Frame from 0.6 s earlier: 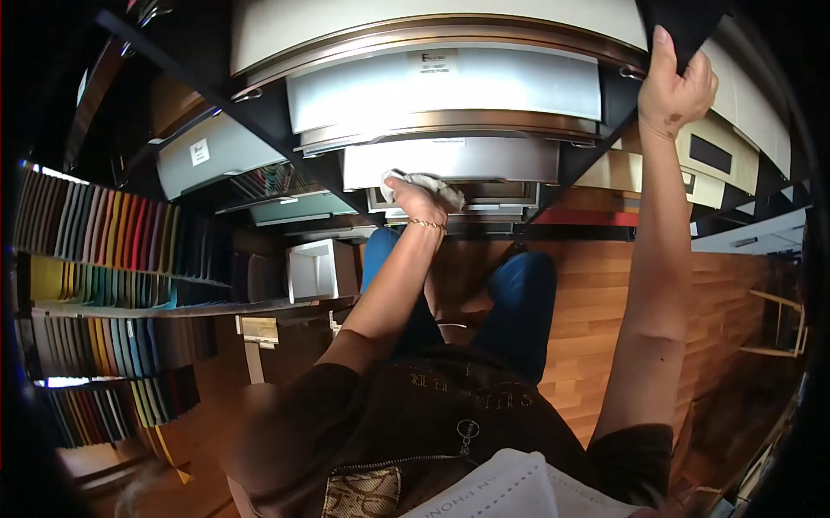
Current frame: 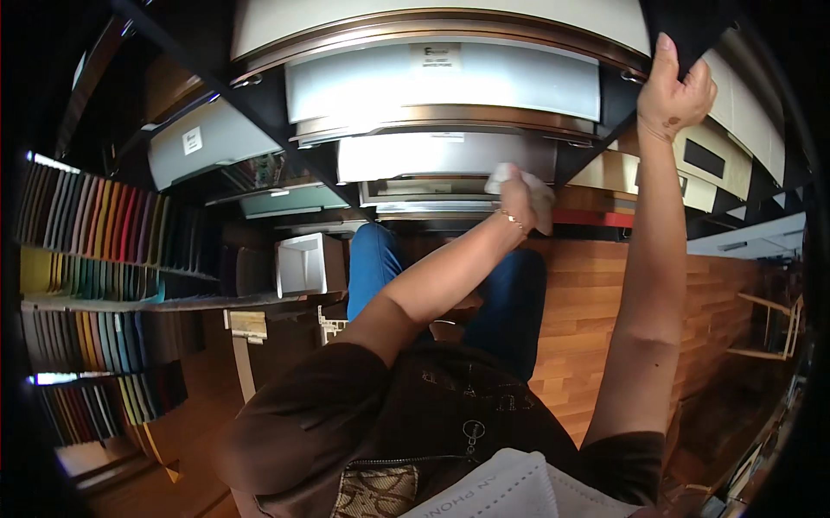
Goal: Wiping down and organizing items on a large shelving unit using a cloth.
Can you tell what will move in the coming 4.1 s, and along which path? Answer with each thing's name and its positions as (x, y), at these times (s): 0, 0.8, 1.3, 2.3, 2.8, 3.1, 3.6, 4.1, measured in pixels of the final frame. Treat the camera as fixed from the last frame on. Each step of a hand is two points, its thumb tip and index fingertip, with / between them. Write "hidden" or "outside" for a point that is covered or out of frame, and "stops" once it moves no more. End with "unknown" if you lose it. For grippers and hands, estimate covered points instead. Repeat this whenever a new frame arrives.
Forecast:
white cleaning cloth: (524, 192) (404, 201) (461, 186) (462, 191) (486, 196) (456, 199) (385, 193) (469, 191)
left hand: (514, 163)/(532, 171) (435, 204)/(432, 187) (452, 196)/(452, 181) (439, 200)/(455, 184) (478, 210)/(493, 200) (441, 211)/(455, 196) (385, 206)/(388, 194) (461, 204)/(457, 189)
right hand: (655, 39)/(672, 55) (661, 40)/(676, 52) (637, 42)/(665, 52) unknown

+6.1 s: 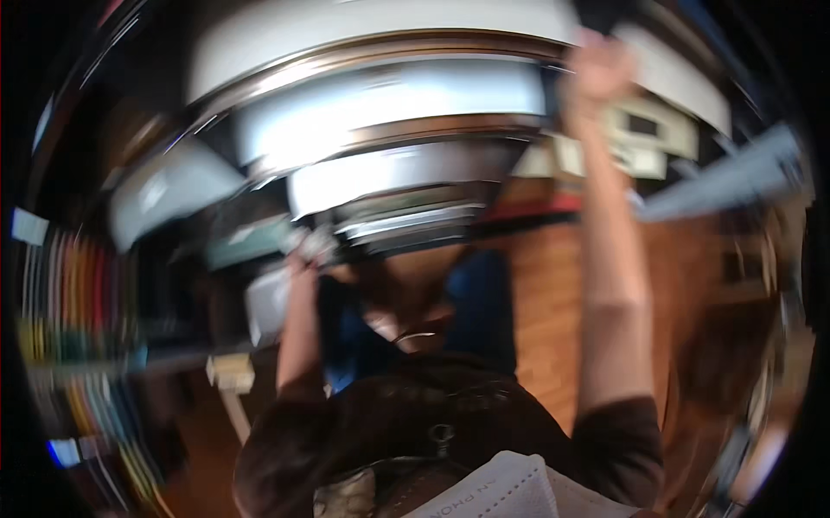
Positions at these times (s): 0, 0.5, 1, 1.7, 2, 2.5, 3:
white cleaning cloth: (313, 245) (279, 257) (258, 249) (264, 256) (313, 260) (388, 286) hidden
left hand: (285, 244)/(291, 239) (284, 251)/(280, 248) (268, 251)/(260, 248) (238, 264)/(250, 271) (308, 248)/(319, 255) (400, 282)/(400, 278) (418, 302)/(403, 298)
right hand: (568, 31)/(581, 49) (597, 37)/(609, 49) (610, 43)/(618, 49) (594, 30)/(605, 52) (584, 31)/(602, 50) (568, 27)/(587, 36) (540, 28)/(564, 29)

